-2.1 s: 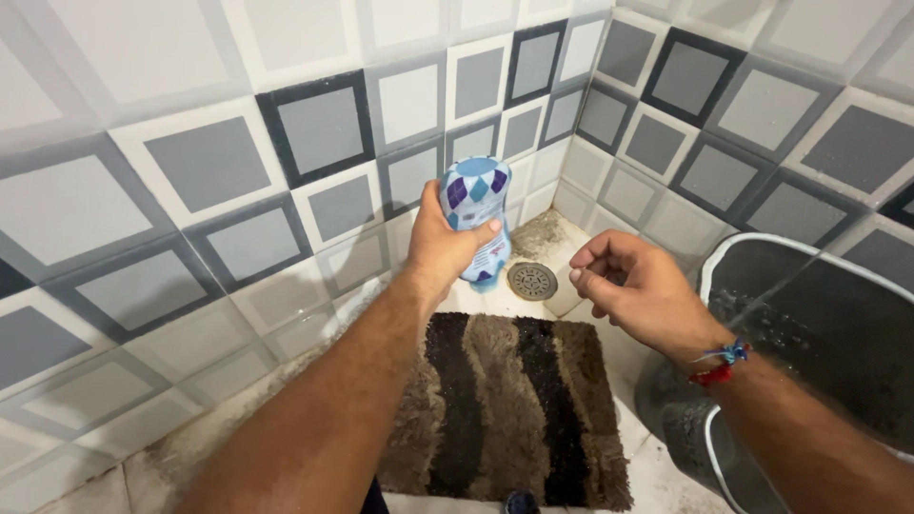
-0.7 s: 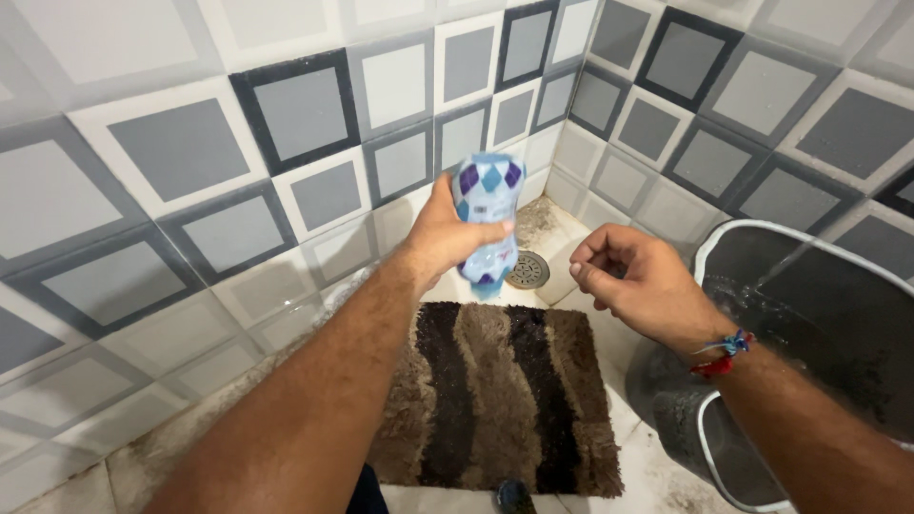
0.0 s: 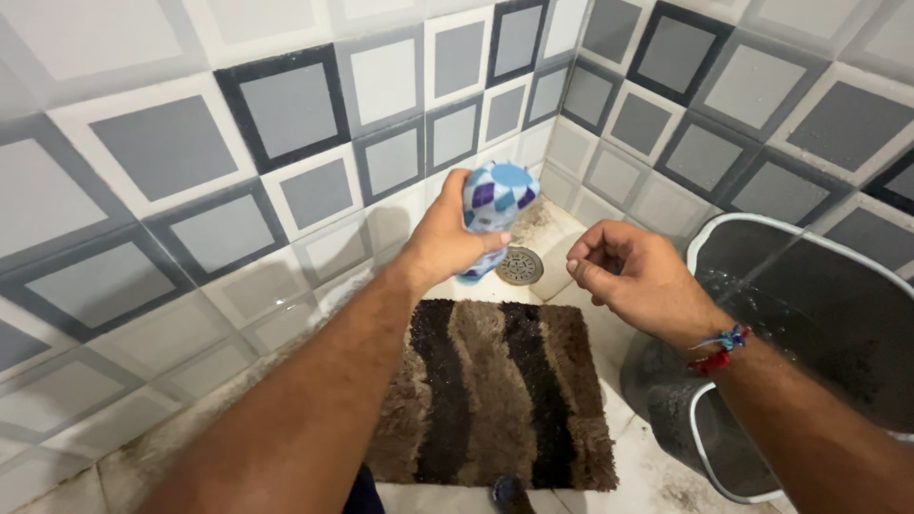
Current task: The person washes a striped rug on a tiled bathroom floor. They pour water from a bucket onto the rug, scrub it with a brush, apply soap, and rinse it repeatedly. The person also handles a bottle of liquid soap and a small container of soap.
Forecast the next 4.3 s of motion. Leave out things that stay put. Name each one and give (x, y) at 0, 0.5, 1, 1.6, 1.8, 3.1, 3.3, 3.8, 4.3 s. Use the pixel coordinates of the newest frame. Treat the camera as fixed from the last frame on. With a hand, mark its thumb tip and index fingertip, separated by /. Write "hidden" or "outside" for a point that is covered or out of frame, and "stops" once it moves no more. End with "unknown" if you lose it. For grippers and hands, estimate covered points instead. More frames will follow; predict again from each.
blue diamond-patterned liquid soap bottle: (491, 217) (576, 239) (581, 231) (582, 232) (584, 241) (621, 228) (616, 232) (620, 233) (625, 246)
left hand: (513, 241)/(489, 183) (576, 269)/(563, 192) (586, 255)/(565, 191) (589, 250)/(562, 200) (593, 244)/(559, 209) (552, 239)/(536, 206) (550, 241)/(536, 207) (546, 244)/(535, 209) (545, 248)/(535, 214)
right hand: (573, 264)/(575, 267) (553, 290)/(564, 259) (568, 268)/(568, 242) (572, 263)/(575, 250) (574, 258)/(578, 251) (600, 230)/(615, 236) (598, 233)/(615, 243) (602, 232)/(621, 239) (603, 244)/(624, 246)

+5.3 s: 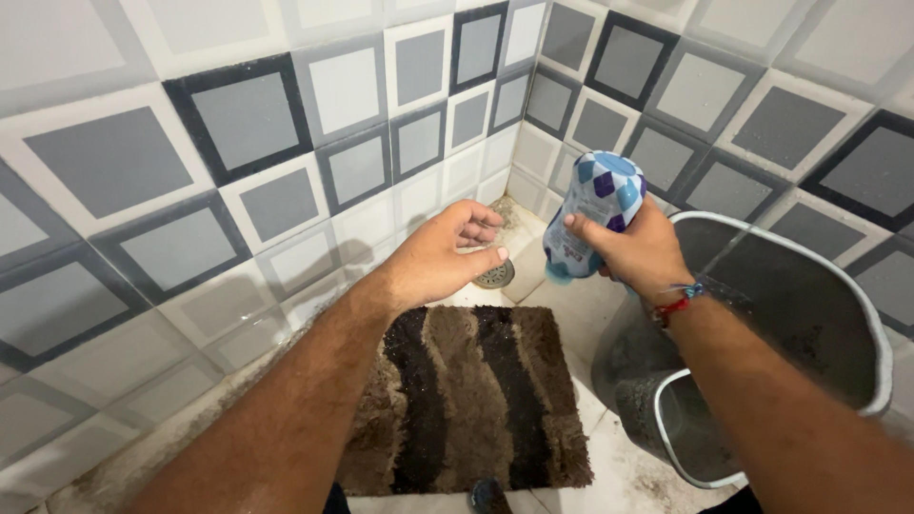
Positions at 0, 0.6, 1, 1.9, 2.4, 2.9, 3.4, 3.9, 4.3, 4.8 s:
blue diamond-patterned liquid soap bottle: (593, 214) (612, 202) (580, 220) (574, 207) (590, 226) (547, 247) (466, 223) (476, 263) (472, 269) (468, 260)
light blue bottle cap: hidden hidden hidden hidden (619, 278) (587, 298) (580, 269) (573, 238) (565, 244) (544, 240)
left hand: (503, 255)/(498, 227) (501, 257)/(496, 229) (499, 257)/(496, 227) (499, 260)/(495, 229) (494, 277)/(494, 229) (542, 300)/(550, 215) (498, 221)/(469, 201) (496, 295)/(491, 252) (480, 314)/(485, 266) (475, 304)/(475, 254)
right hand: (569, 219)/(594, 209) (581, 216)/(619, 190) (558, 232)/(584, 202) (557, 211)/(573, 201) (589, 196)/(580, 227) (548, 204)/(535, 253) (586, 211)/(566, 242) (572, 203)/(553, 216) (551, 250)/(562, 226) (536, 259)/(525, 219)

